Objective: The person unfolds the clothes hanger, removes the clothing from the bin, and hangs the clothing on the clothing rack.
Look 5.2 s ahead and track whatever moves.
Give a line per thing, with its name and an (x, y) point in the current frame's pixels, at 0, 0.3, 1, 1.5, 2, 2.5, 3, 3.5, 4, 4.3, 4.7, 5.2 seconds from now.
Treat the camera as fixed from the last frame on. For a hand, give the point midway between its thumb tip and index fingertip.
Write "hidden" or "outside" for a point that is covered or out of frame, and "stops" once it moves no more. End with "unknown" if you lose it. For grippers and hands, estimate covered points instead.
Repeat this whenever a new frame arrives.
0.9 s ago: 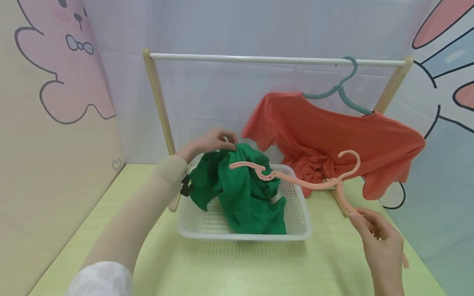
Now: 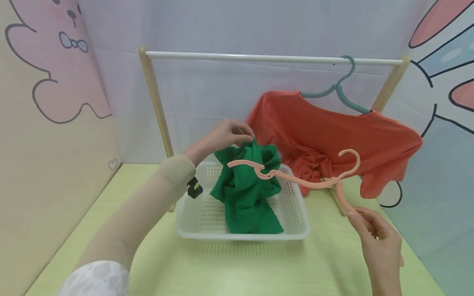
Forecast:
green T-shirt: (248, 187) (247, 197) (251, 198) (248, 198) (233, 190) (235, 198) stops
left hand: (253, 142) (255, 162) (240, 217) (238, 202) (235, 155) (229, 161) (217, 170) (225, 184) (223, 175) (223, 166) (218, 145) (207, 163)

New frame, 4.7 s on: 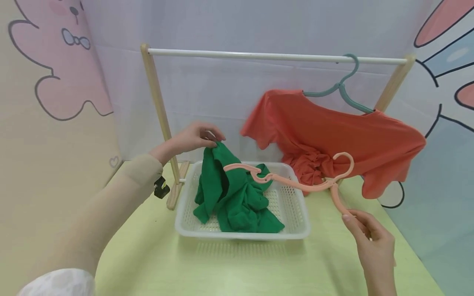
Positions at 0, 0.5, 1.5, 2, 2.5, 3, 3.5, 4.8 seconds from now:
green T-shirt: (236, 195) (236, 196) (234, 194) (227, 173) (235, 196) stops
peach plastic clothes hanger: (333, 183) (335, 184) (332, 184) (336, 183) (337, 183) (336, 185) (331, 183) (311, 166)
left hand: (219, 144) (208, 162) (220, 146) (226, 107) (235, 154) (231, 156) (228, 160) (244, 160)
right hand: (344, 211) (347, 212) (345, 212) (348, 212) (350, 212) (348, 213) (344, 211) (325, 191)

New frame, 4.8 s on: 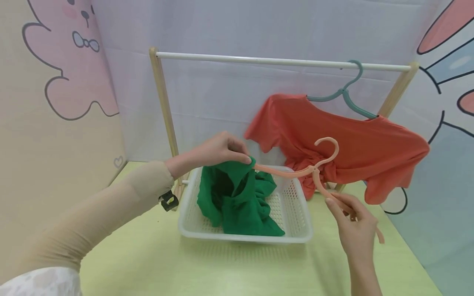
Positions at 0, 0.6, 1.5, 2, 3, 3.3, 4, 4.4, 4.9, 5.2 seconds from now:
green T-shirt: (238, 198) (239, 196) (240, 189) (239, 194) (238, 187) (238, 189) (238, 188) (238, 188) (235, 186) (231, 183)
peach plastic clothes hanger: (314, 169) (299, 166) (319, 163) (308, 164) (301, 155) (294, 154) (283, 149) (281, 146) (270, 138) (254, 129)
left hand: (248, 162) (258, 166) (222, 149) (225, 158) (236, 146) (254, 151) (257, 154) (254, 150) (245, 146) (232, 139)
right hand: (328, 195) (315, 190) (333, 190) (323, 190) (314, 181) (308, 179) (299, 171) (296, 169) (290, 157) (284, 152)

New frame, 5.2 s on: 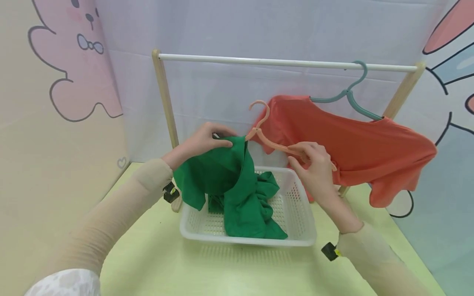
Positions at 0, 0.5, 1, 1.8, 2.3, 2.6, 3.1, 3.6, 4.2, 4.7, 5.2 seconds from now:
green T-shirt: (233, 185) (227, 183) (225, 180) (226, 181) (226, 180) (226, 180) (230, 178) (235, 180) (240, 181) (244, 183) (246, 183)
peach plastic clothes hanger: (256, 130) (246, 130) (243, 128) (241, 129) (234, 125) (233, 123) (229, 122) (228, 123) (226, 123) (225, 127) (228, 130)
left hand: (234, 140) (223, 140) (222, 138) (219, 138) (215, 136) (213, 135) (211, 134) (209, 135) (209, 138) (207, 143) (207, 143)
right hand: (287, 153) (244, 179) (223, 195) (243, 198) (251, 195) (263, 193) (279, 185) (291, 181) (307, 172) (317, 169) (317, 161)

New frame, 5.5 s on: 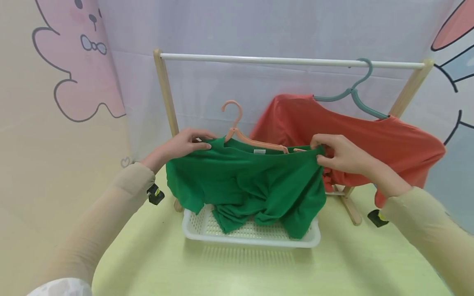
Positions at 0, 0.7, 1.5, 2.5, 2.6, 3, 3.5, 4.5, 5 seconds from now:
green T-shirt: (248, 183) (253, 182) (250, 180) (252, 177) (252, 175) (255, 175) (254, 173) (253, 174) (257, 177)
peach plastic clothes hanger: (235, 130) (246, 129) (244, 123) (251, 120) (257, 119) (265, 116) (262, 113) (251, 114) (262, 118)
left hand: (213, 143) (224, 139) (221, 134) (218, 124) (215, 122) (215, 130) (215, 128) (206, 132) (214, 135)
right hand: (314, 155) (287, 146) (284, 142) (294, 138) (298, 138) (306, 136) (308, 136) (341, 140) (310, 142)

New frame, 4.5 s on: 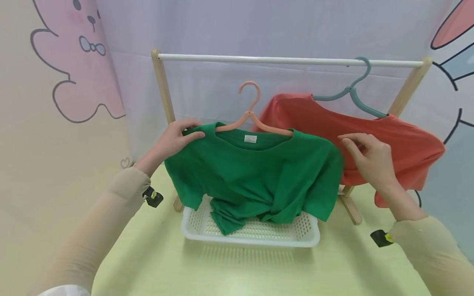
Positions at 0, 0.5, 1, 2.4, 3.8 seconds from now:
green T-shirt: (252, 173) (255, 177) (255, 177) (257, 176) (263, 173)
peach plastic clothes hanger: (250, 113) (260, 117) (260, 119) (261, 117) (271, 109)
left hand: (205, 132) (213, 135) (214, 132) (220, 135) (167, 108)
right hand: (339, 139) (308, 142) (308, 140) (313, 136) (323, 128)

